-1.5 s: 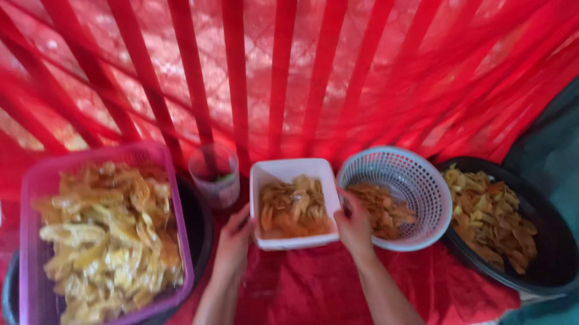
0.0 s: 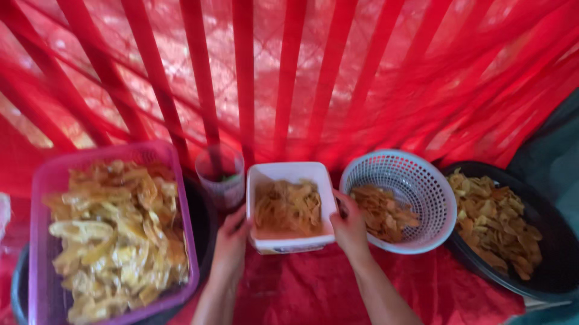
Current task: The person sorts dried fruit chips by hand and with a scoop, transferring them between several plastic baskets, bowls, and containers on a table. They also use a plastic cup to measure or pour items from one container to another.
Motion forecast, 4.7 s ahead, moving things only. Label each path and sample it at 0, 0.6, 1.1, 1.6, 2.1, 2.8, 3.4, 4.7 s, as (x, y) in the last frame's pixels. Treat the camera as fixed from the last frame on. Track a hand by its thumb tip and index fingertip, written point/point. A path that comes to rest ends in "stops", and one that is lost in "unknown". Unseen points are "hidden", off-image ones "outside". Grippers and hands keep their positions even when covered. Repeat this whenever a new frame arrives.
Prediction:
left hand: (249, 219)/(249, 204) (253, 214)/(250, 198) (256, 216)/(252, 200) (261, 219)/(257, 202) (259, 220)/(256, 202) (256, 216)/(254, 204) (254, 222)/(251, 205) (257, 224)/(254, 208)
right hand: (335, 217)/(336, 193) (334, 209)/(338, 186) (340, 211)/(342, 187) (342, 215)/(348, 192) (343, 215)/(348, 191) (342, 219)/(343, 197) (340, 213)/(342, 188) (339, 214)/(341, 191)

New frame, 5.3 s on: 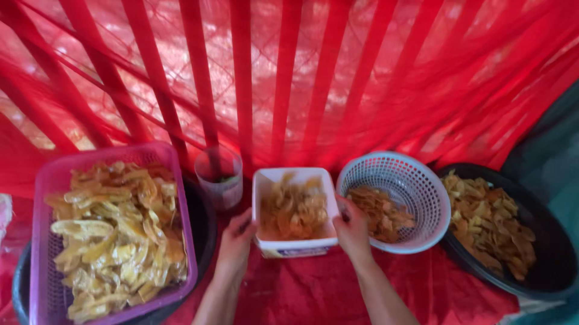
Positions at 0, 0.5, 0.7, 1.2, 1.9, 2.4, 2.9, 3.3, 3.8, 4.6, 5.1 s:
white square plastic tub: (295, 211) (292, 208) (296, 200) (297, 199) (300, 205) (299, 212) (297, 210) (292, 209) (292, 203) (293, 214) (291, 212)
right hand: (340, 224)/(341, 201) (338, 220)/(339, 198) (337, 211)/(337, 189) (337, 214)/(339, 191) (340, 217)/(345, 193) (339, 223)/(341, 199) (338, 222)/(339, 198) (337, 224)/(337, 202) (337, 221)/(337, 197) (338, 231)/(337, 205) (335, 229)/(335, 205)

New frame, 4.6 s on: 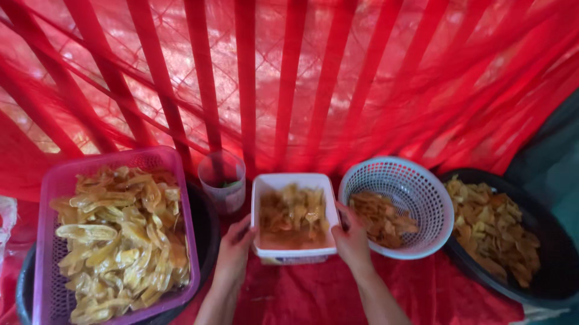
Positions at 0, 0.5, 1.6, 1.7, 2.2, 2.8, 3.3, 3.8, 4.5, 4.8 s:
white square plastic tub: (295, 218) (293, 216) (296, 219) (300, 212) stops
right hand: (339, 235)/(339, 210) (337, 233)/(337, 209) (340, 233)/(340, 207) (341, 228)/(346, 202) (341, 226)/(346, 202) (338, 227)/(339, 204) (341, 226)/(344, 203) stops

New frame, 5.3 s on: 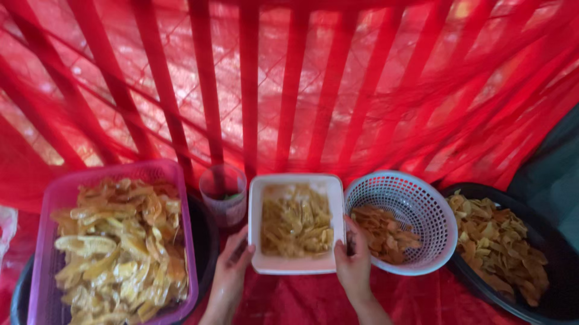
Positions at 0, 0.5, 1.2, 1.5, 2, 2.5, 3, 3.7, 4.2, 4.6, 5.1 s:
white square plastic tub: (297, 224) (298, 227) (298, 229) (299, 228) (299, 230) (298, 233) (298, 238) (291, 217) (295, 224) (300, 241) (300, 241)
left hand: (254, 244)/(251, 225) (255, 247)/(252, 229) (254, 242)/(252, 225) (254, 244)/(251, 225) (254, 245)/(252, 226) (256, 246)/(253, 227) (254, 249)/(252, 232) (249, 247)/(248, 229) (253, 253)/(251, 234) stops
right hand: (338, 237)/(342, 214) (339, 238)/(344, 215) (340, 242)/(343, 218) (339, 238)/(344, 214) (339, 240)/(343, 216) (340, 243)/(344, 219) (342, 249)/(343, 224) (334, 237)/(337, 214) (338, 240)/(339, 214) (340, 250)/(344, 223) (342, 251)/(345, 226)

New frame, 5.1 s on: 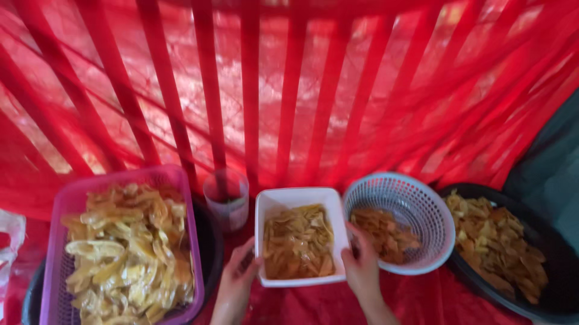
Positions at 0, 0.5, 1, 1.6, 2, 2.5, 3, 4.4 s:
white square plastic tub: (302, 237) (298, 229) (298, 227) (301, 227) (297, 228) (297, 226) (295, 228) (303, 218)
right hand: (342, 247)/(346, 223) (341, 242)/(342, 217) (343, 243)/(344, 219) (342, 241)/(347, 217) (343, 244)/(344, 218) (344, 245)/(345, 219) (341, 243)/(341, 219) (344, 232)/(350, 207)

